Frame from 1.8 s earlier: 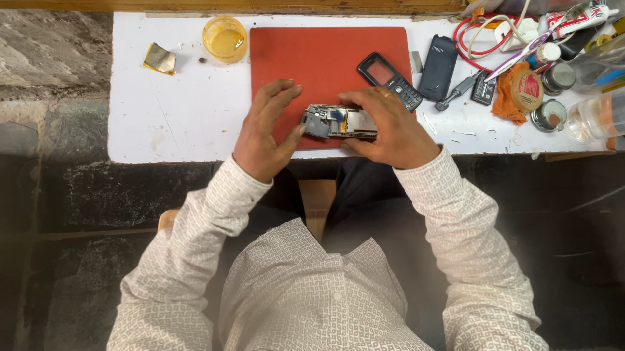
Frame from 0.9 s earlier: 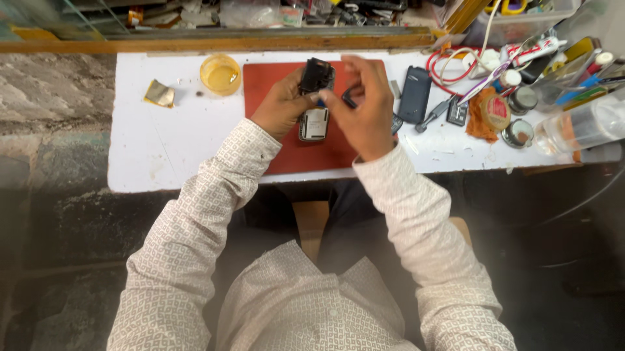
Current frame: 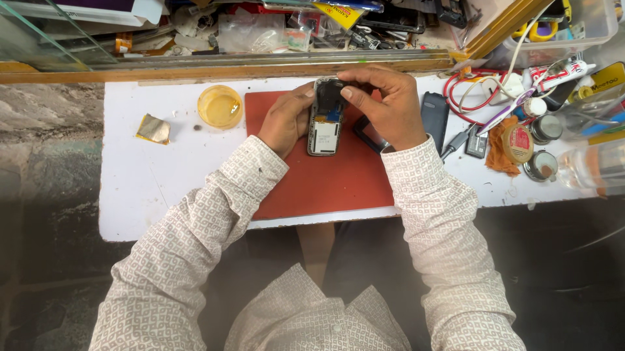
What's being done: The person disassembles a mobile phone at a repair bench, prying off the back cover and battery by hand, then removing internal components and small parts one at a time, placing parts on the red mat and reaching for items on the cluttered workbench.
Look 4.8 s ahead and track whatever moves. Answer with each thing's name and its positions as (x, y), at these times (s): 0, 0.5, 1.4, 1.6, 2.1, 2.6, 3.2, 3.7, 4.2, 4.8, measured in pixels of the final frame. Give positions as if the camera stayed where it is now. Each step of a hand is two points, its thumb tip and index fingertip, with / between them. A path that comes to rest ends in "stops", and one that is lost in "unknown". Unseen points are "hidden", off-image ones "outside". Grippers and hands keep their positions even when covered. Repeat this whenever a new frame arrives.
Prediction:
small black plastic cover: (329, 96) (330, 97) (326, 92) (324, 93) (322, 93) (322, 91) (317, 89) (317, 93) (306, 96) (310, 96)
left hand: (310, 93)/(332, 85) (318, 92)/(335, 92) (321, 98)/(333, 94) (325, 101)/(333, 94) (328, 102)/(332, 96) (324, 99)/(331, 94) (318, 95)/(318, 77) (315, 89)/(317, 72) (304, 81)/(303, 76) (310, 86)/(306, 79)
right hand: (343, 93)/(342, 74) (338, 94)/(335, 74) (334, 92)/(340, 74) (336, 94)/(339, 80) (335, 95)/(339, 80) (340, 91)/(336, 77) (336, 93)/(340, 83) (329, 111)/(338, 87) (319, 118)/(329, 100) (322, 113)/(329, 108)

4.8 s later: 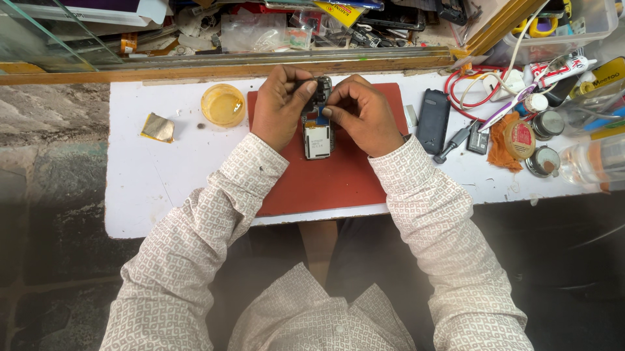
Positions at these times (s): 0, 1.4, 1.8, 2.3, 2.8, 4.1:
gray phone chassis frame: (316, 117) (317, 119) (319, 116) (313, 109) (311, 99) (315, 99)
blue circuit board with silver display: (317, 132) (319, 132) (319, 131) (317, 123) (318, 110) (323, 108)
small black plastic cover: (311, 96) (315, 89) (318, 89) (309, 84) (298, 81) (304, 81)
left hand: (312, 85)/(308, 78) (321, 93)/(315, 75) (315, 91)/(317, 72) (306, 81)/(302, 68) (297, 75)/(287, 63) (300, 96)/(301, 56)
right hand: (324, 112)/(331, 107) (323, 100)/(319, 72) (329, 99)/(328, 76) (325, 102)/(342, 89) (311, 132)/(332, 104) (317, 125)/(330, 97)

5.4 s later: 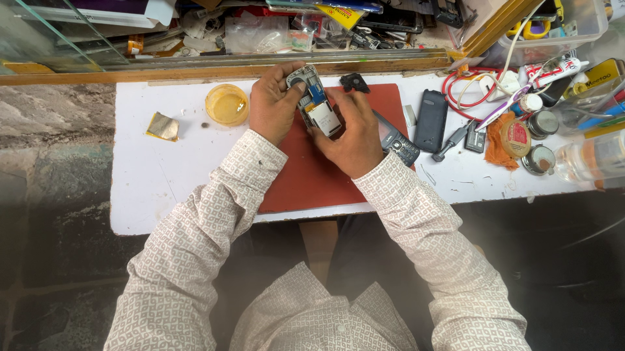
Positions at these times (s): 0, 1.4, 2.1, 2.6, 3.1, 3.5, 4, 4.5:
gray phone chassis frame: (314, 101) (320, 130) (320, 130) (320, 130) (315, 125) (321, 127) (332, 142) (331, 143)
blue circuit board with silver display: (320, 110) (371, 111) (368, 123) (362, 129) (373, 128) (387, 139) (345, 142) (343, 144)
left hand: (303, 86)/(303, 65) (326, 123)/(326, 78) (332, 103)/(329, 104) (331, 106)/(331, 104) (309, 110)/(303, 96) (306, 143)/(311, 111) (298, 164)/(294, 115) (309, 160)/(311, 133)
right hand: (312, 132)/(327, 91) (392, 106)/(374, 110) (388, 111)/(373, 119) (375, 128)/(363, 126) (382, 139)/(383, 128) (401, 136)/(395, 134) (347, 158)/(343, 138) (348, 161)/(339, 137)

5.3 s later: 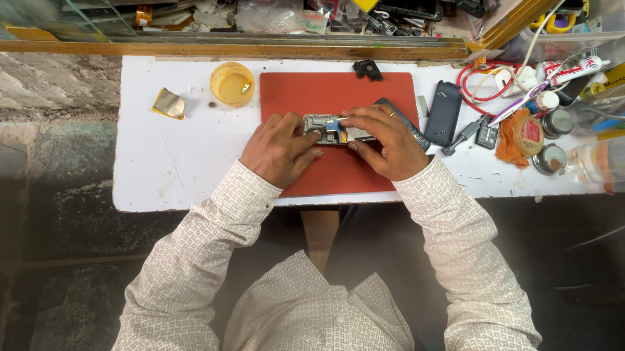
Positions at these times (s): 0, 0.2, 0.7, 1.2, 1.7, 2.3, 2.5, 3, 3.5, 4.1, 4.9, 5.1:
small black plastic cover: (367, 70) (367, 70) (367, 70) (373, 74) (368, 71) (279, 129) (285, 137) (297, 130) (304, 126) (309, 129) (316, 127) (316, 126)
left hand: (318, 156)/(316, 138) (319, 154)/(318, 136) (310, 138)/(309, 128) (370, 67)/(391, 61) (356, 68)/(362, 68) (268, 123)/(267, 108) (276, 124)/(281, 116) (289, 118)/(296, 112) (293, 130)/(297, 105) (303, 146)/(307, 93) (309, 143)/(311, 92) (309, 140)/(311, 93)

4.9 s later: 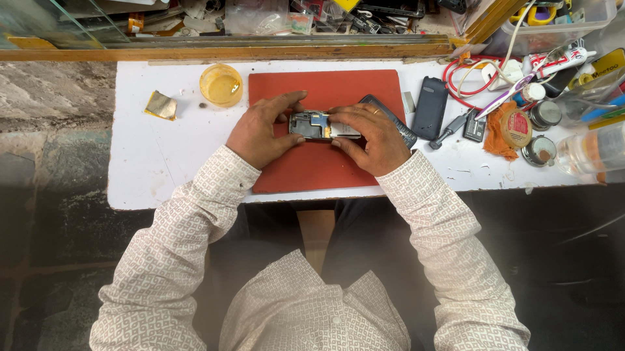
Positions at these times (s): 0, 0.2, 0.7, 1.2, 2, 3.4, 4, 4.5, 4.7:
left hand: (302, 143)/(302, 93) (302, 140)/(303, 93) (302, 137)/(300, 91) (301, 135)/(302, 101) (298, 138)/(297, 119) (303, 160)/(303, 135) (308, 155)/(308, 131) (307, 149)/(307, 131) (305, 148)/(308, 131)

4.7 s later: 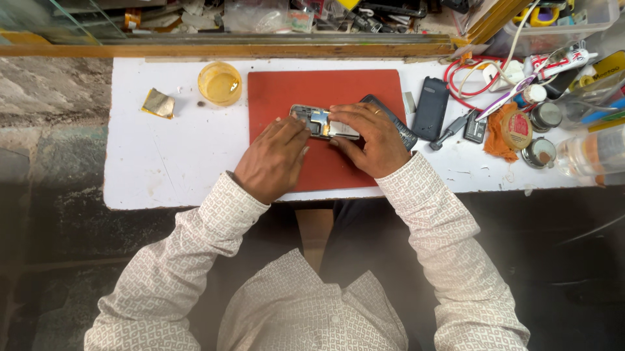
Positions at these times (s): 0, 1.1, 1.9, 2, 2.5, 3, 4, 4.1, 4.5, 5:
gray phone chassis frame: (325, 123) (327, 121) (327, 120) (327, 120) (328, 112) (329, 105) (333, 112) (333, 112) (332, 108) (330, 107)
small black plastic cover: (308, 121) (308, 120) (310, 118) (309, 119) (318, 90) (321, 84) (328, 86) (327, 87) (326, 82) (324, 82)
left hand: (304, 147)/(307, 130) (305, 122)/(296, 103) (306, 120)/(306, 101) (306, 119)/(306, 98) (319, 90)/(324, 72) (324, 80)/(326, 82) (329, 87)/(323, 84) (328, 88)/(323, 83) (327, 86)/(325, 76) (327, 93)/(321, 82)
right hand: (333, 144)/(332, 117) (335, 144)/(336, 116) (336, 144)/(337, 115) (337, 145)/(337, 115) (339, 83)/(331, 75) (337, 81)/(335, 71) (341, 83)/(340, 79) (342, 84)/(340, 80) (341, 80)/(338, 73) (341, 80)/(337, 73)

